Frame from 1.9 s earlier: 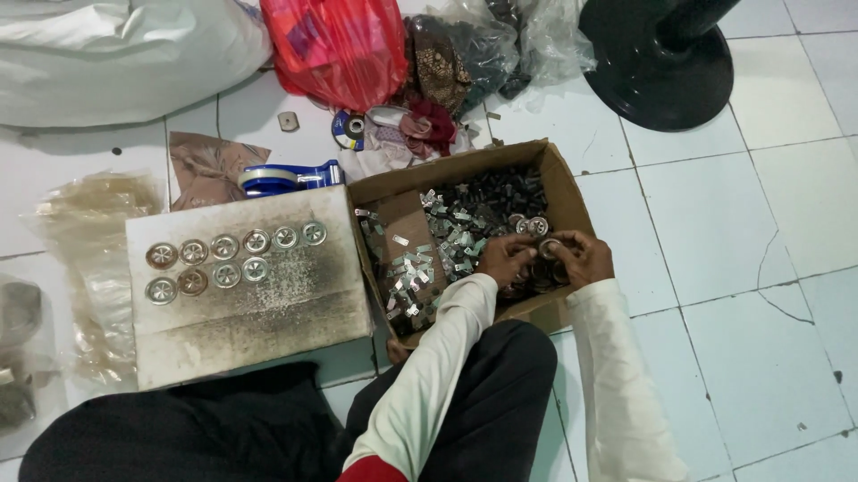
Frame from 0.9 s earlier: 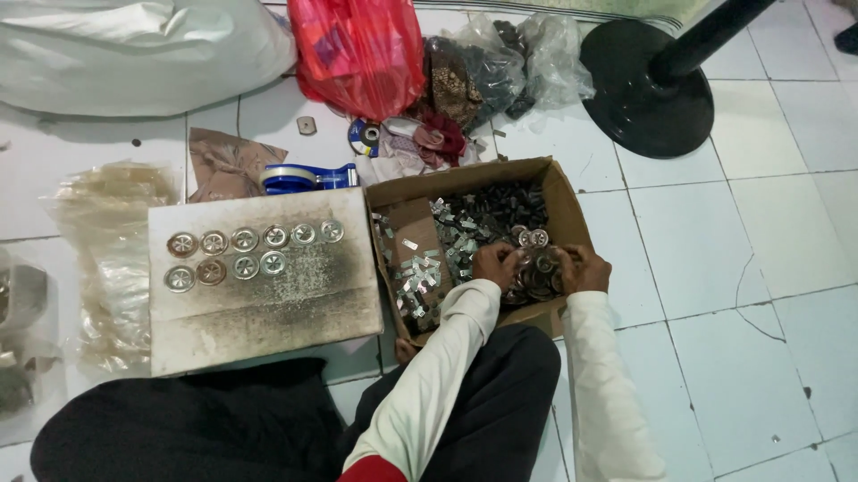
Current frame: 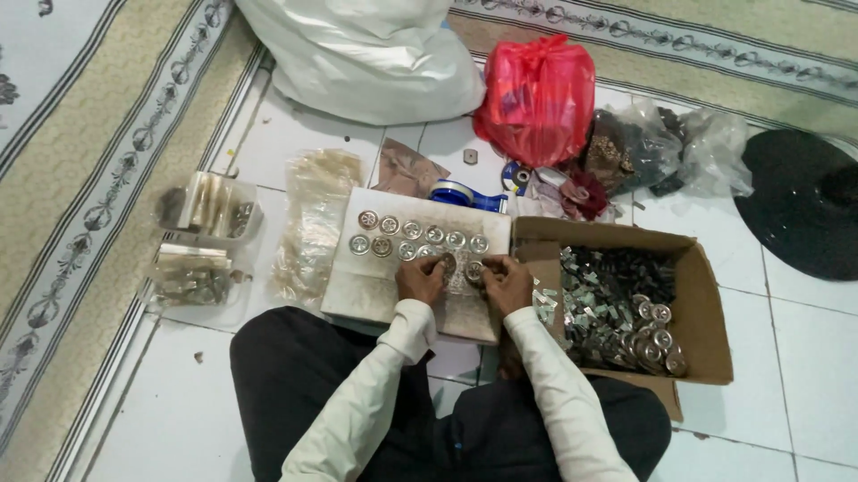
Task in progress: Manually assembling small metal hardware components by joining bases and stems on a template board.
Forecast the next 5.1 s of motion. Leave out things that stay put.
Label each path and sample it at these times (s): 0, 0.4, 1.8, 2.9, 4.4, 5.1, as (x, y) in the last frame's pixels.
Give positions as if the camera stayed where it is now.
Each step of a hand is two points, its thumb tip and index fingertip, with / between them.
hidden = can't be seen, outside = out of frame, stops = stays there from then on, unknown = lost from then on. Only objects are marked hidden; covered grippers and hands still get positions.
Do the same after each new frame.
round metal base: hidden hidden hidden hidden (501, 283) (356, 270)
round metal base: hidden hidden hidden (690, 323) (618, 276) (381, 274)
left hand: (444, 264)/(440, 257) (452, 272)/(444, 259) (637, 346)/(642, 346) (643, 358)/(657, 346) (495, 284)/(494, 281) (347, 268)/(347, 269)
right hand: (484, 269)/(485, 260) (468, 275)/(484, 253) (679, 344)/(682, 343) (693, 314)/(702, 315) (624, 282)/(631, 274) (387, 272)/(393, 264)

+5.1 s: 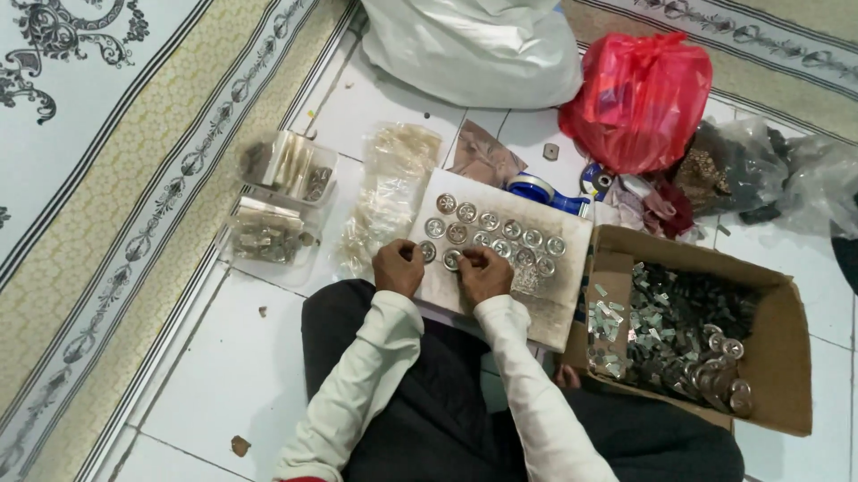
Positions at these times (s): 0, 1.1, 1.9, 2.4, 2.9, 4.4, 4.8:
round metal base: hidden hidden hidden (731, 371) (670, 329) (466, 271) (466, 271)
round metal base: hidden hidden hidden (763, 384) (770, 362) (488, 278) (488, 278)
left hand: (418, 248)/(417, 249) (696, 363)/(706, 358) (716, 381)/(728, 375) (729, 365)/(731, 366) (662, 327)/(658, 325) (571, 299)/(575, 294) (692, 378)/(701, 379)
right hand: (458, 258)/(465, 251) (751, 392)/(759, 388) (749, 397)/(750, 406) (774, 374)/(783, 383) (780, 352)/(789, 355) (686, 319)/(696, 311) (740, 388)/(743, 391)

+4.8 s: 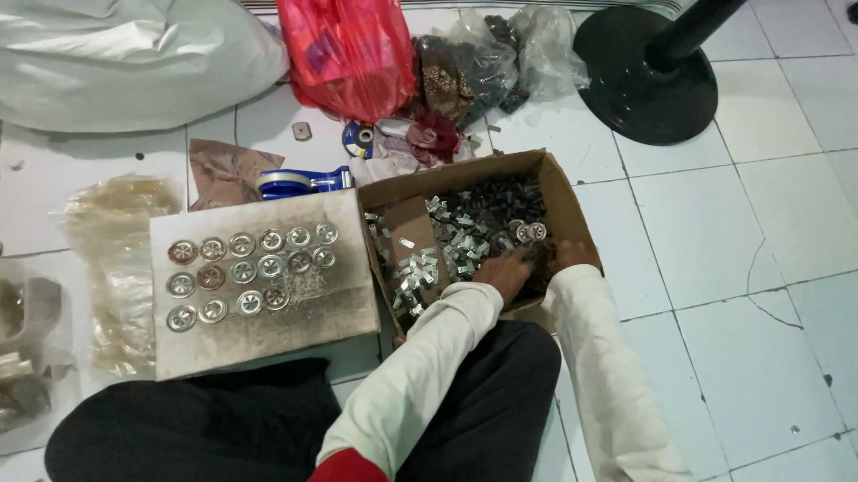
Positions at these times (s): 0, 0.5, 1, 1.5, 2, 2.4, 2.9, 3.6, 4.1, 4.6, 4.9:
round metal base: hidden hidden hidden (369, 282) (316, 301) (321, 301) (312, 299) (308, 297) stops
round metal base: hidden hidden hidden (493, 241) (414, 256) (393, 265) (364, 277) (336, 292) stops
left hand: (516, 276)/(522, 273) (529, 278)/(523, 278) (528, 257)/(533, 251) (367, 284)/(370, 283) (307, 308)/(308, 304) (312, 307)/(313, 300) (300, 307)/(302, 300) (310, 301)/(301, 293) (310, 302)/(303, 296) (267, 306)/(267, 297) (129, 287)/(111, 280)
right hand: (556, 260)/(560, 261) (565, 263)/(565, 265) (563, 239)/(569, 241) (499, 246)/(502, 233) (418, 260)/(410, 253) (406, 290)/(397, 286) (367, 278)/(368, 259) (340, 292)/(337, 277) (340, 289)/(338, 274) (305, 312)/(301, 301) (295, 325)/(291, 314)

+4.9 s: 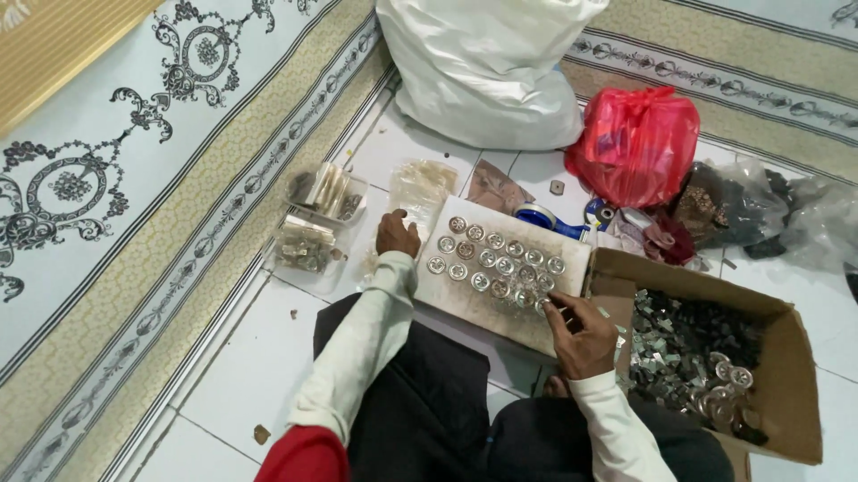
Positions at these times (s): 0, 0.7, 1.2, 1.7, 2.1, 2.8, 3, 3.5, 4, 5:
small clear plastic bag: (409, 228) (408, 228) (454, 239) (483, 281) (494, 285) (511, 316) (510, 327) (494, 339) (504, 328) (488, 329)
left hand: (413, 227)/(406, 217) (389, 214)/(392, 209) (422, 202)/(425, 199) (466, 236)/(459, 213) (501, 250)/(493, 247) (500, 335)/(514, 297) (517, 323)/(499, 317) (487, 328)/(489, 334) (514, 330)/(494, 324) (476, 318)/(475, 312)
right hand: (546, 305)/(551, 296) (570, 306)/(576, 299) (537, 297)/(546, 268) (506, 329)/(504, 309) (522, 318)/(522, 288) (515, 342)/(509, 329) (512, 331)/(513, 322) (490, 344)/(493, 341) (505, 327)/(507, 321) (527, 318)/(517, 309)

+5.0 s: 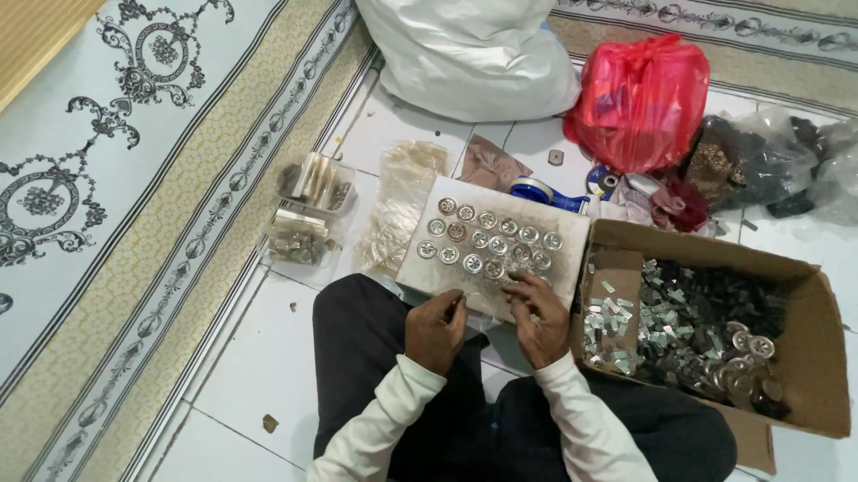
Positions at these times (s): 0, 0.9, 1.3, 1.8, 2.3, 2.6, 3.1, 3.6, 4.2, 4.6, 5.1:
round metal base: (508, 228) (508, 228) (508, 228) (508, 228) (508, 228) (508, 228) (508, 228) (515, 232) (455, 285) hidden hidden
round metal base: (528, 234) (528, 234) (532, 236) (527, 237) (535, 237) (544, 223) (556, 215) (517, 231) (457, 286) hidden hidden
round metal base: (552, 241) (554, 242) (535, 235) (529, 236) (537, 236) (546, 224) (557, 215) (518, 232) (460, 287) hidden hidden
small clear plastic bag: (476, 311) (444, 317) (438, 313) (437, 314) (435, 316) (434, 318) (431, 318) (430, 319) (449, 305) (434, 274) (408, 238)
left hand: (463, 300)/(462, 294) (431, 305)/(430, 295) (423, 305)/(423, 296) (419, 306)/(420, 296) (417, 309)/(418, 298) (416, 309)/(417, 299) (415, 309)/(415, 300) (413, 312)/(413, 303) (437, 290)/(438, 286) (418, 257)/(423, 256) (389, 226)/(390, 219)
right hand: (516, 297)/(504, 289) (551, 245)/(561, 236) (526, 237)/(537, 230) (517, 238)/(539, 228) (526, 238)/(542, 227) (538, 224)/(553, 207) (551, 218)/(563, 213) (513, 242)/(519, 224) (457, 292)/(459, 269) (489, 249)/(490, 236) (493, 227)/(502, 212)

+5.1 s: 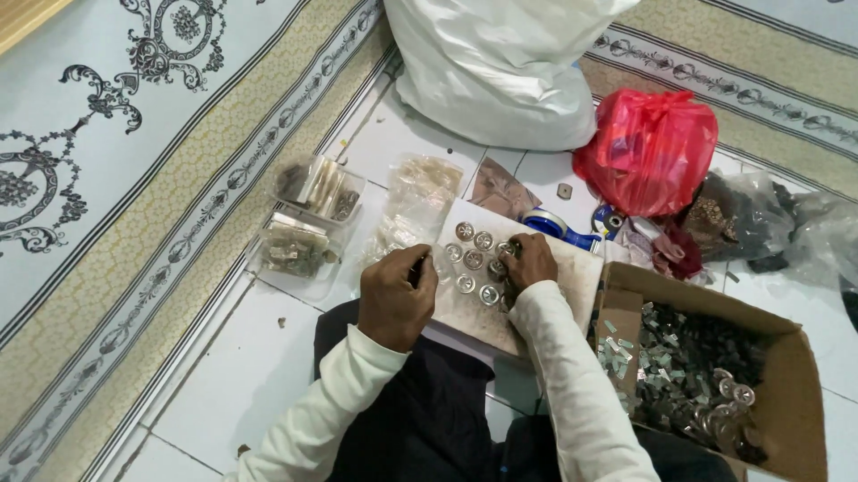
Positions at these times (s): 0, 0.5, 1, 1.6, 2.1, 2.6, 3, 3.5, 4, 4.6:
round metal base: (464, 232) (464, 232) (466, 231) (464, 261) hidden hidden hidden hidden hidden hidden
round metal base: (484, 241) (485, 242) (468, 231) (465, 258) hidden hidden hidden hidden hidden hidden
round metal base: (507, 249) (487, 241) (470, 233) (467, 255) hidden hidden hidden hidden hidden hidden
round metal base: (535, 287) (535, 287) (535, 287) (535, 287) (535, 287) (535, 287) (535, 287) (540, 287) (565, 296) hidden
round metal base: (556, 296) (556, 296) (556, 296) (556, 296) (556, 296) (556, 293) (547, 288) (540, 287) (558, 293) hidden
small clear plastic bag: (448, 274) (439, 268) (428, 267) (454, 280) (462, 284) (470, 292) (471, 301) (477, 301) (496, 296) (469, 298)
left hand: (428, 259)/(429, 251) (419, 251)/(422, 243) (406, 245)/(406, 237) (441, 245)/(445, 241) (448, 245)/(451, 239) (460, 251)/(458, 249) (473, 269)/(469, 266) (476, 264)/(466, 263) (490, 266)/(488, 266) (465, 264)/(465, 263)
right hand: (503, 256)/(512, 241) (481, 247)/(495, 234) (465, 240)/(474, 226) (453, 260)/(459, 242) (584, 239)/(586, 226) (552, 299)/(557, 282) (538, 295)/(545, 265) (529, 294)/(545, 277) (543, 292)/(568, 270) (508, 281)/(519, 261)

